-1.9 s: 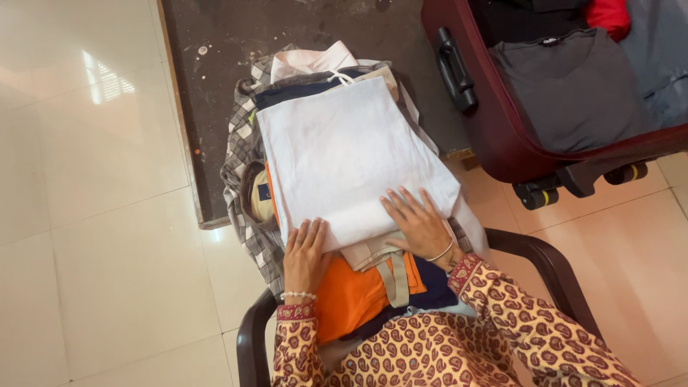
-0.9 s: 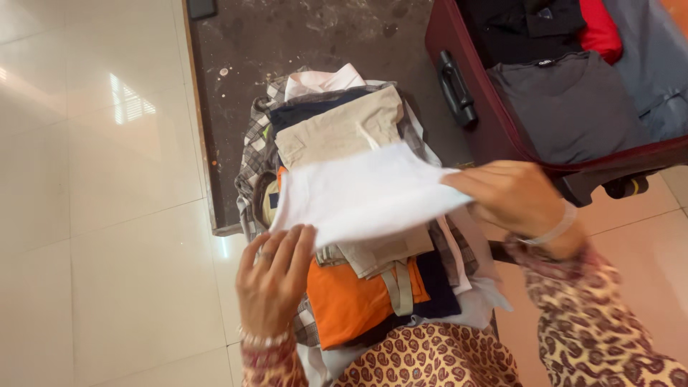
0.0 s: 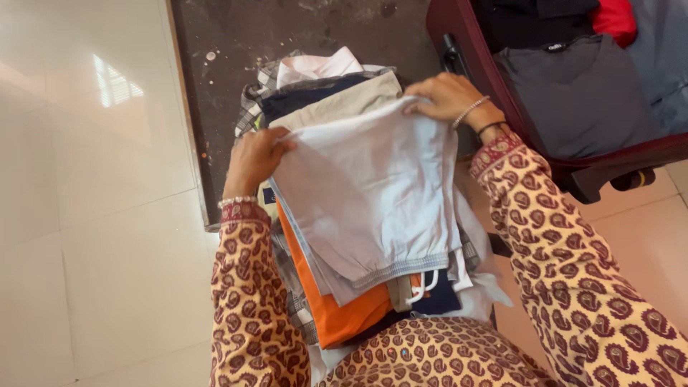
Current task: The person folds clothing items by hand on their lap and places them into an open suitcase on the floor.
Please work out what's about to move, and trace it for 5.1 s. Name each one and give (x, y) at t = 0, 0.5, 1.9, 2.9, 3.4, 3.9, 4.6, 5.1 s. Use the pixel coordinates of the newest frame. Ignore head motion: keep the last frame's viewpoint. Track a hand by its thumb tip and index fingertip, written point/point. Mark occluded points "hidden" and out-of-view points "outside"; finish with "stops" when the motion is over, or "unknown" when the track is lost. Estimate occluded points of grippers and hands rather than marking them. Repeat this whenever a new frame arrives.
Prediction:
folded pale blue-white trousers: (368, 197) (364, 183) (362, 179) (364, 180) (367, 188) stops
left hand: (290, 143)/(287, 135) (377, 259)/(397, 239) (373, 215)/(373, 212) (366, 267)/(379, 249) (369, 252)/(366, 234) (352, 227)/(333, 202) (324, 149)/(291, 135) (342, 149)/(324, 128)
right hand: (412, 111)/(406, 103) (434, 259)/(430, 250) (415, 282)/(409, 267) (367, 290)/(360, 272) (409, 230)/(407, 211) (417, 216)/(443, 187) (335, 286)/(326, 259) (327, 279)/(322, 249)

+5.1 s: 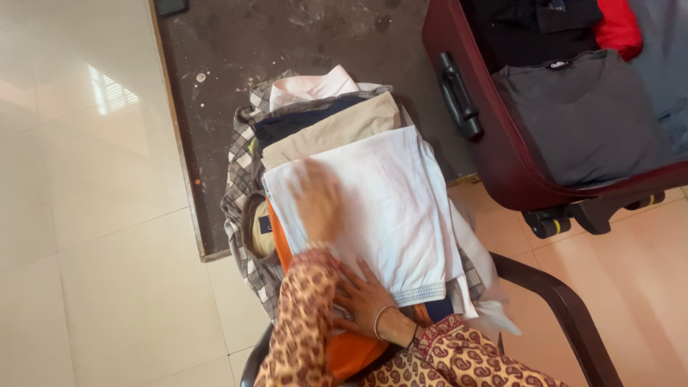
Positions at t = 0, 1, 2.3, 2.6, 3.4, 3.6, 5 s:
left hand: (340, 180)/(320, 159) (390, 188)/(394, 174) (404, 196)/(385, 169) (393, 159)/(380, 133) (326, 209)/(308, 185) (327, 206)/(310, 182) (333, 230)/(302, 208)
right hand: (329, 320)/(322, 286) (375, 289)/(373, 280) (405, 297)/(406, 264) (405, 294)/(405, 262) (401, 308)/(402, 275) (403, 306)/(403, 274) (341, 351)/(331, 310)

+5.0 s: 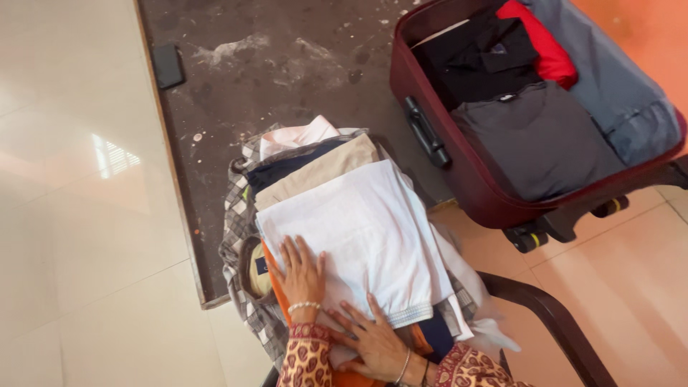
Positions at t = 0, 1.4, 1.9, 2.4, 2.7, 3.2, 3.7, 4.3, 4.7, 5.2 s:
folded pale blue-white trousers: (355, 249) (355, 249) (355, 249) (355, 249) (355, 249) (348, 238) (329, 218) (353, 246) (354, 247) (348, 242)
left hand: (323, 252)/(294, 235) (334, 265)/(309, 243) (348, 314)/(330, 290) (351, 353)/(332, 309) (344, 336)/(340, 313) (343, 328)/(331, 313) (297, 335)/(297, 310) (293, 320)/(299, 305) (313, 331)/(304, 317) (308, 325)/(305, 316)
right hand: (338, 369)/(326, 329) (398, 223)/(404, 199) (402, 289)/(400, 255) (383, 335)/(369, 296) (375, 337)/(359, 300) (375, 297)/(358, 286) (328, 218)/(335, 212) (417, 197)/(411, 199) (427, 241)/(432, 210) (300, 321)/(284, 283)

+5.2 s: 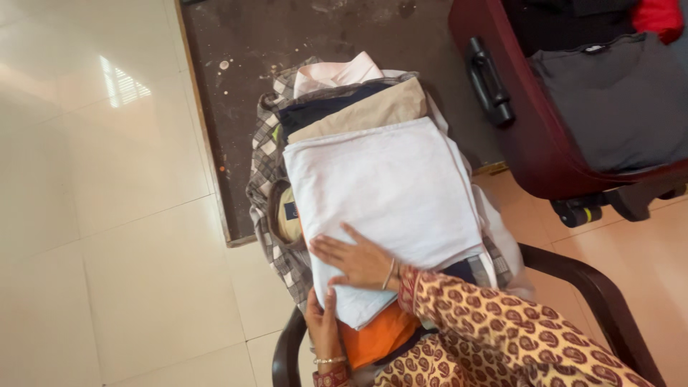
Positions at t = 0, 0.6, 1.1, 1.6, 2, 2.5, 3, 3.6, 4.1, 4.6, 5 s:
folded pale blue-white trousers: (378, 210) (377, 213) (379, 211) (380, 213) (376, 213) (372, 210) (370, 208) (373, 206) (380, 205) (360, 207) (371, 205)
left hand: (331, 291)/(327, 280) (334, 293)/(327, 280) (336, 292)/(325, 278) (335, 294)/(326, 280) (338, 294)/(325, 282) (337, 292)/(327, 280) (336, 291)/(326, 281) (332, 291)/(325, 280) (340, 285)/(328, 273) (326, 261)/(317, 242) (303, 253)/(298, 238)
right hand: (326, 287)/(310, 247) (318, 216)/(323, 180) (299, 207)/(301, 169) (285, 192)/(292, 157) (349, 166)/(366, 134) (387, 176)/(399, 145) (382, 188)/(388, 152) (430, 251)/(438, 210) (395, 263)/(382, 246) (378, 219)/(351, 208) (426, 146)/(416, 132)

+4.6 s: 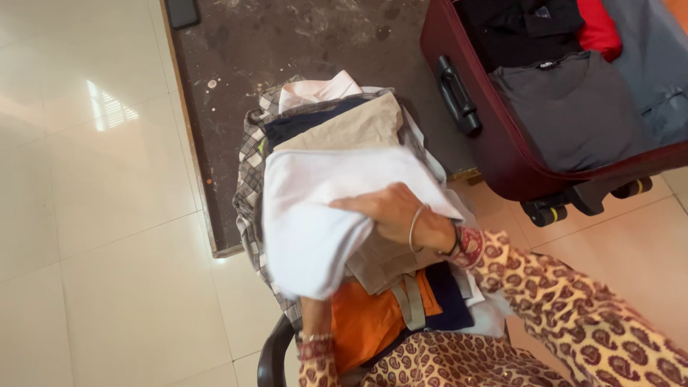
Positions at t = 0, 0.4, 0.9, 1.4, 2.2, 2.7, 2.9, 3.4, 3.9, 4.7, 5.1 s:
folded pale blue-white trousers: (346, 210) (356, 208) (353, 218) (357, 224) (353, 222) (359, 224) (356, 225) (357, 224) (358, 224) (352, 224) (357, 222)
left hand: (313, 260)/(306, 243) (291, 253)/(287, 240) (323, 258)/(282, 245) (324, 269)/(288, 253) (314, 278)/(286, 256) (318, 277)/(293, 258) (319, 276)/(297, 266) (336, 295)/(310, 288) (339, 294)/(312, 281) stops
right hand: (360, 214)/(334, 203) (401, 145)/(393, 133) (410, 201)/(426, 166) (392, 182)/(403, 156) (343, 321)/(332, 273) (418, 250)/(430, 215) (426, 250)/(443, 214) (428, 252)/(441, 237) (426, 241)/(424, 234) (412, 253)/(420, 235) (421, 245)/(434, 219)

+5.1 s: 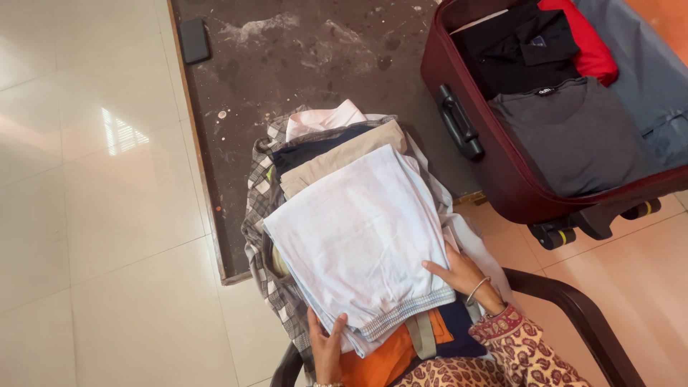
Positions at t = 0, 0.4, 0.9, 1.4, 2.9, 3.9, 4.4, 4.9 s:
folded pale blue-white trousers: (360, 243) (353, 242) (348, 242) (357, 237) (550, 71) (575, 57) (530, 12) (524, 32)
left hand: (343, 314)/(318, 300) (340, 313)/(315, 299) (338, 314)/(313, 298) (339, 313)/(314, 297) (493, 68)/(466, 37) (522, 86)/(516, 49) (486, 62)/(483, 21) (476, 86)/(477, 57)
right hand: (425, 264)/(436, 238) (417, 272)/(427, 251) (409, 279)/(414, 256) (424, 263)/(438, 251) (654, 33)/(633, 23) (630, 34)/(632, 8) (588, 32)/(603, 4) (581, 58)/(577, 45)

